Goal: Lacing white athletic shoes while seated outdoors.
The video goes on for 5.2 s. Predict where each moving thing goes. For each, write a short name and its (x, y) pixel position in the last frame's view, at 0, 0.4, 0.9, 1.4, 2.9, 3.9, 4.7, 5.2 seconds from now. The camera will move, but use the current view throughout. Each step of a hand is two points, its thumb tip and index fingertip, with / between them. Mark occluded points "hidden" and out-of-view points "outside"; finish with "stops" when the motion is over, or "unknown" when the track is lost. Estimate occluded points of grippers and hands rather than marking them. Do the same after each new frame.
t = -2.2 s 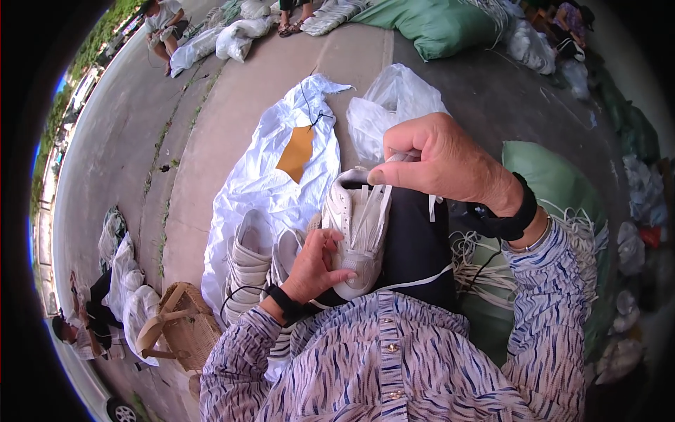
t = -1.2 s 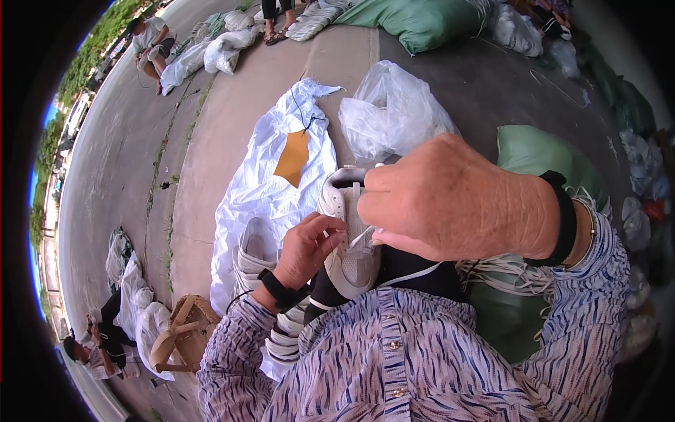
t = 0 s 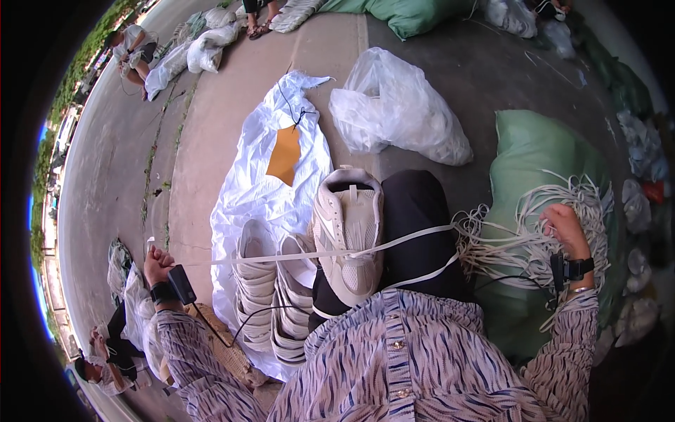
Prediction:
flat white shoelace: (348, 252) (349, 254) (359, 254) (362, 259) (368, 260) (361, 255) (371, 258) (370, 257)
left hand: (148, 248)/(151, 252) (151, 284)/(157, 283) (333, 255)/(333, 266) (330, 253)/(337, 259) (341, 251)/(342, 237) (367, 198)/(369, 198) (371, 243)/(367, 237) (369, 243)/(368, 242)
right hand: (549, 210)/(546, 219) (502, 214)/(495, 209) (384, 220)/(380, 212) (386, 255)/(391, 253) (386, 246)/(381, 241) (383, 247)/(379, 239) (388, 251)/(385, 248) (388, 248)/(386, 245)

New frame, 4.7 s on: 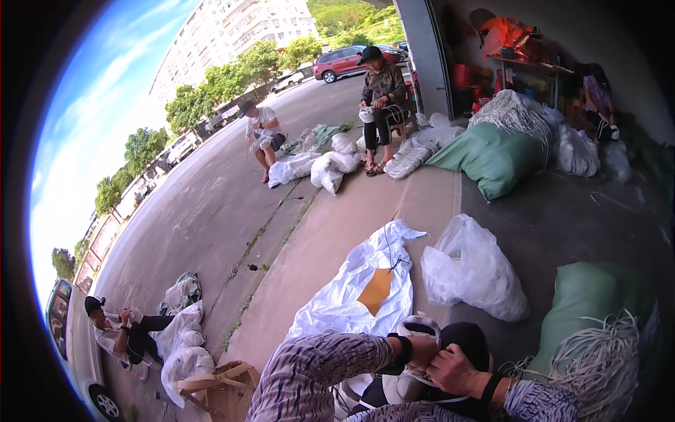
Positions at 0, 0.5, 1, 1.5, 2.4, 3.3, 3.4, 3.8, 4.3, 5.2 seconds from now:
flat white shoelace: (419, 378) (418, 376) (416, 379) (419, 376) (409, 364) (411, 359) (410, 359) (416, 366) stops
left hand: (422, 369)/(421, 364) (421, 368)/(420, 367) (424, 375)/(422, 366) (423, 342)/(422, 352) (218, 291)/(226, 292) outside outside (413, 395)/(426, 389) (390, 364)/(400, 360) (398, 368)/(396, 362)
right hand: (432, 375)/(431, 372) (433, 373)/(432, 370) (430, 374)/(434, 376) (433, 375)/(435, 372) (613, 315)/(610, 313) (438, 400)/(437, 399) (436, 398)/(436, 397) (437, 405)/(435, 403) (439, 381)/(441, 378) (492, 341)/(493, 342)

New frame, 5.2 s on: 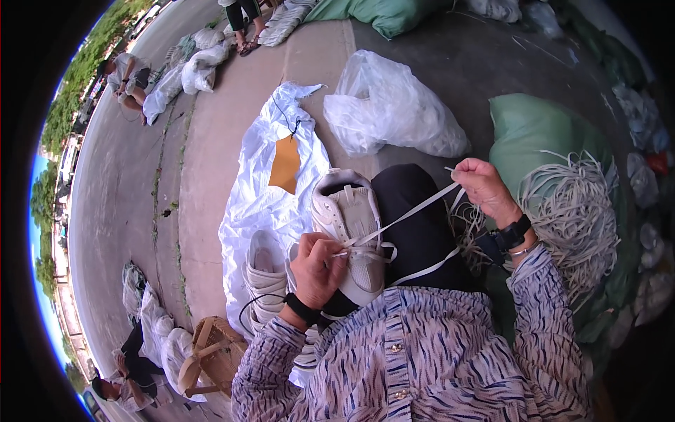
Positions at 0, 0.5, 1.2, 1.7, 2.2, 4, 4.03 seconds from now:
flat white shoelace: (365, 243) (358, 246) (354, 245) (352, 246) stops
left hand: (341, 254)/(335, 247) (325, 249)/(318, 250) (279, 212)/(280, 209) (257, 217)/(258, 216) (220, 224)/(222, 217) (220, 232)/(222, 227) (212, 232)/(213, 227)
right hand: (448, 183)/(450, 185) (388, 257)/(389, 261) (390, 237)/(395, 235) (385, 257)/(377, 252) (394, 245)/(391, 236) (442, 251)/(441, 247) (443, 251)/(442, 246)

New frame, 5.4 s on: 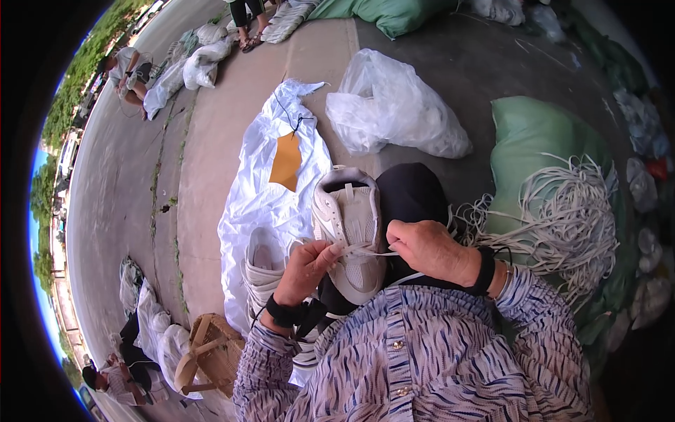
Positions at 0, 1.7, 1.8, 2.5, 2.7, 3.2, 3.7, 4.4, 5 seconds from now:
flat white shoelace: (363, 251) (359, 251) (359, 250) (358, 251) (368, 247) (367, 247) (359, 250) (352, 265) (347, 243)
left hand: (338, 244)/(337, 259) (336, 244)/(333, 238) (336, 242)/(333, 237) (336, 237)/(343, 228) (346, 241)/(347, 230) (356, 229)/(353, 223) (350, 198)/(355, 207) (350, 210)/(359, 191) (248, 214)/(257, 212)
right hand: (393, 243)/(396, 238) (388, 232)/(386, 231) (388, 232)/(386, 231) (384, 234)/(381, 231) (383, 232)/(382, 228) (380, 234)/(381, 232) (366, 228)/(368, 225) (362, 249)/(366, 269) (530, 135)/(520, 153)

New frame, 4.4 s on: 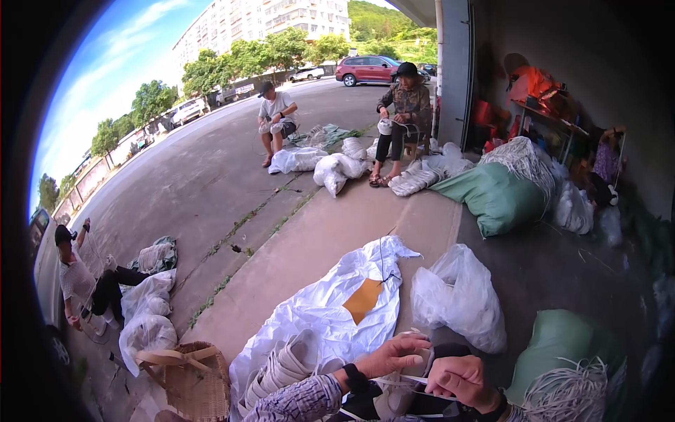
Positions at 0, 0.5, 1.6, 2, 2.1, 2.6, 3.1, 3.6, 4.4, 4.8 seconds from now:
white athletic shoe: (403, 385) (403, 385) (407, 373) stops
flat white shoelace: (409, 383) (409, 372) (417, 382) (412, 374) (411, 375) (411, 377) (403, 374) (410, 377) (398, 374) (397, 376)
left hand: (419, 355)/(428, 347) (351, 322)/(355, 324) (399, 378)/(396, 372) (398, 376)/(389, 374) (396, 377)/(392, 372) (384, 388)/(383, 378) (387, 382)/(382, 370) (378, 367)/(374, 365) (307, 323)/(305, 322) (220, 306)/(225, 302)
right hand: (435, 370)/(426, 383) (544, 339)/(534, 350) (439, 375)/(439, 378) (468, 364)/(468, 365) (476, 368)/(475, 369) (434, 392)/(439, 388) (407, 387)/(413, 387) (437, 392)/(437, 394) (429, 407)/(435, 407) (589, 386)/(588, 380)

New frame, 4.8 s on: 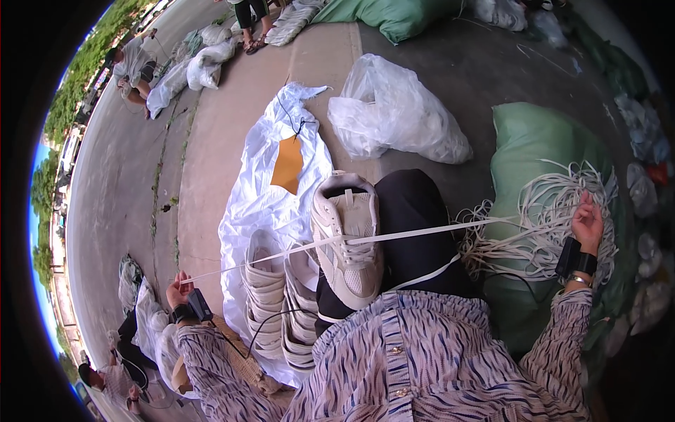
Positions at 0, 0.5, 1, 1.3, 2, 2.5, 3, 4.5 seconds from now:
flat white shoelace: (352, 243) (350, 247) (355, 250) (354, 249) (357, 250) (357, 248) (357, 252) (374, 246)
left hand: (175, 280)/(176, 272) (236, 245)/(240, 242) (326, 257)/(329, 262) (328, 247)/(333, 256) (330, 245)/(326, 243) (334, 252)/(332, 241) (344, 242)/(338, 241) (345, 231)/(349, 222)
right hand: (592, 200)/(587, 192) (441, 199)/(437, 182) (385, 233)/(388, 231) (382, 237)/(389, 236) (385, 238)/(385, 235) (377, 232)/(371, 227) (377, 237)/(375, 233) (375, 204)/(365, 199)

